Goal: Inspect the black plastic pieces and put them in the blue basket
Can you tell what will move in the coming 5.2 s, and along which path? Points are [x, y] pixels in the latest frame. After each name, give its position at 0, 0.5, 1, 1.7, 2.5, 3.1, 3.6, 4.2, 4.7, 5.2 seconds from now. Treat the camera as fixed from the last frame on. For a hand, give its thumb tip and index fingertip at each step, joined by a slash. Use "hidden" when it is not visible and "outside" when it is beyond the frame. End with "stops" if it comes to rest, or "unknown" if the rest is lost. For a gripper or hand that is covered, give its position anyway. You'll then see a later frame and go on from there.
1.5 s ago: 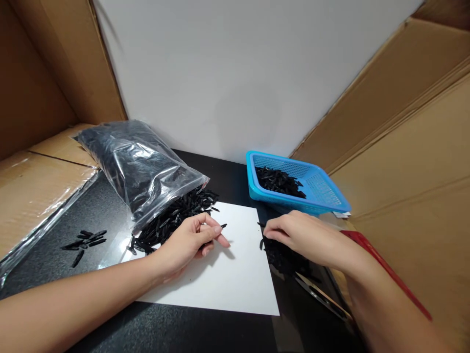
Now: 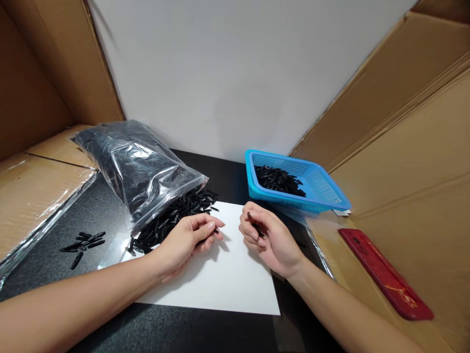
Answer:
black plastic piece: [217, 230] [220, 230] [226, 227] [230, 222] hidden hidden hidden hidden hidden hidden
black plastic piece: hidden hidden hidden [214, 233] [219, 239] [228, 226] [231, 225] [234, 234] hidden hidden
black plastic piece: hidden hidden hidden hidden hidden hidden [214, 240] [219, 229] stops
left hand: [223, 220]/[223, 228] [222, 219]/[223, 222] [229, 244]/[233, 227] [225, 239]/[230, 232] [237, 246]/[223, 263] [225, 241]/[226, 234] [227, 218]/[218, 241] [227, 226]/[220, 226] [226, 226]/[223, 226] [222, 225]/[224, 226]
right hand: [244, 209]/[250, 222] [225, 231]/[220, 232] [231, 228]/[224, 226] [235, 219]/[235, 231] [224, 236]/[215, 235] [232, 222]/[233, 229] [234, 219]/[242, 233] [233, 223]/[242, 225] [234, 217]/[238, 224] [226, 227]/[223, 229]

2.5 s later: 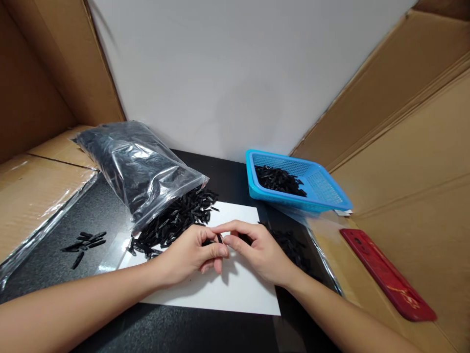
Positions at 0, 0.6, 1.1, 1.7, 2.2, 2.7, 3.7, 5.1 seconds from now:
black plastic piece: [220, 238] [228, 226] [231, 225] [234, 234] hidden hidden hidden hidden
black plastic piece: hidden hidden [215, 239] [219, 229] [217, 226] [218, 226] [223, 227] hidden
left hand: [238, 245]/[223, 263] [225, 241]/[226, 233] [227, 218]/[218, 240] [227, 225]/[220, 226] [226, 226]/[223, 226] [223, 225]/[224, 226] [227, 226]/[221, 227] [220, 215]/[223, 216]
right hand: [224, 235]/[215, 235] [232, 222]/[234, 228] [234, 219]/[242, 233] [233, 222]/[243, 225] [234, 216]/[238, 224] [227, 227]/[223, 228] [226, 230]/[224, 228] [229, 227]/[225, 229]

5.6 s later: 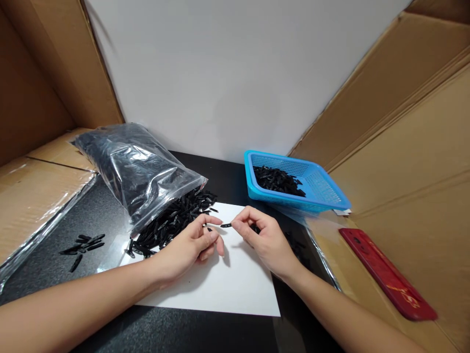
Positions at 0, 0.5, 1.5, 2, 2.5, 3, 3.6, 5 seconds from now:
black plastic piece: [209, 228] [217, 229] [225, 229] [237, 220] hidden hidden hidden hidden
black plastic piece: hidden hidden hidden [208, 239] [213, 238] [226, 228] [232, 224] hidden
black plastic piece: hidden hidden hidden hidden hidden [213, 225] [221, 224] [233, 225]
left hand: [224, 228]/[223, 228] [224, 232]/[230, 219] [221, 239]/[223, 213] [223, 247]/[228, 220] [227, 242]/[228, 216] [227, 225]/[223, 225] [229, 224]/[217, 236] [225, 242]/[228, 228]
right hand: [232, 221]/[236, 232] [240, 213]/[245, 227] [231, 227]/[227, 231] [240, 215]/[241, 224] [222, 237]/[213, 236] [230, 226]/[228, 229] [233, 218]/[243, 231] [236, 216]/[239, 228]

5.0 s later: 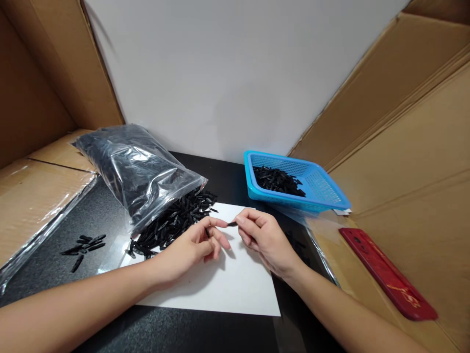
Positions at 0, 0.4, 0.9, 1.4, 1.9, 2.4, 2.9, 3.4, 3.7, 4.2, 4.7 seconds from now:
black plastic piece: hidden [212, 239] [228, 223] [232, 230] [233, 232] [232, 229] [235, 228] hidden hidden hidden hidden
left hand: [225, 242]/[228, 228] [222, 242]/[218, 210] [210, 226]/[224, 214] [207, 225]/[210, 228] [202, 222]/[209, 234] [215, 213]/[212, 226] [230, 226]/[223, 239] [228, 227]/[222, 231] [223, 225]/[218, 227] [218, 217]/[221, 225] [227, 227]/[223, 233]
right hand: [236, 216]/[238, 228] [221, 237]/[217, 239] [231, 219]/[225, 220] [235, 226]/[228, 224] [236, 228]/[229, 226] [237, 224]/[232, 225] [238, 220]/[245, 230] [228, 224]/[227, 228] [225, 229]/[221, 229] [232, 222]/[231, 230] [233, 218]/[244, 233]

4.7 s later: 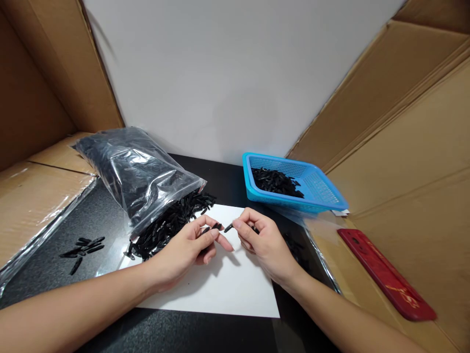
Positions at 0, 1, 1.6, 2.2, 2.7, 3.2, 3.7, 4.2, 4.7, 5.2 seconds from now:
black plastic piece: [217, 227] [220, 230] [224, 227] [228, 226] [231, 229] [230, 229] hidden hidden hidden hidden
black plastic piece: hidden hidden [214, 227] [215, 226] [217, 228] [220, 229] [220, 230] [221, 233] [225, 233] hidden
left hand: [226, 228]/[222, 234] [226, 232]/[219, 236] [222, 228]/[225, 230] [222, 226]/[213, 232] [222, 228]/[213, 233] [223, 230]/[214, 238] [224, 230]/[214, 238] [226, 235]/[216, 240] [225, 240]/[225, 238] [228, 244]/[232, 227]
right hand: [231, 220]/[242, 234] [227, 230]/[220, 229] [231, 223]/[228, 227] [232, 219]/[239, 230] [233, 220]/[239, 230] [233, 219]/[242, 232] [243, 214]/[248, 228] [225, 230]/[227, 234] [230, 226]/[233, 234] [256, 227]/[251, 233]

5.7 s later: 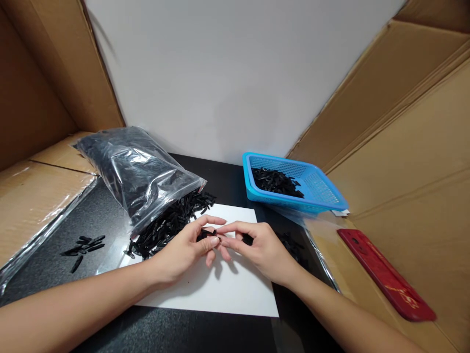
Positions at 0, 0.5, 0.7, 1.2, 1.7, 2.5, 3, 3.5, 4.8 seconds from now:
black plastic piece: [211, 233] [222, 231] [224, 229] [226, 229] [229, 228] hidden hidden hidden hidden
black plastic piece: hidden hidden hidden hidden hidden hidden [215, 229] [224, 235] [227, 225]
left hand: [226, 237]/[228, 227] [225, 229]/[221, 232] [224, 231]/[226, 228] [224, 229]/[224, 232] [223, 225]/[219, 231] [225, 227]/[224, 234] [220, 227]/[226, 226] [228, 233]/[222, 238] [227, 237]/[225, 231]
right hand: [222, 238]/[216, 238] [230, 229]/[222, 229] [232, 226]/[224, 226] [233, 224]/[232, 233] [233, 222]/[235, 233] [229, 230]/[224, 227] [231, 222]/[233, 231] [247, 209]/[253, 228] [232, 225]/[227, 224]

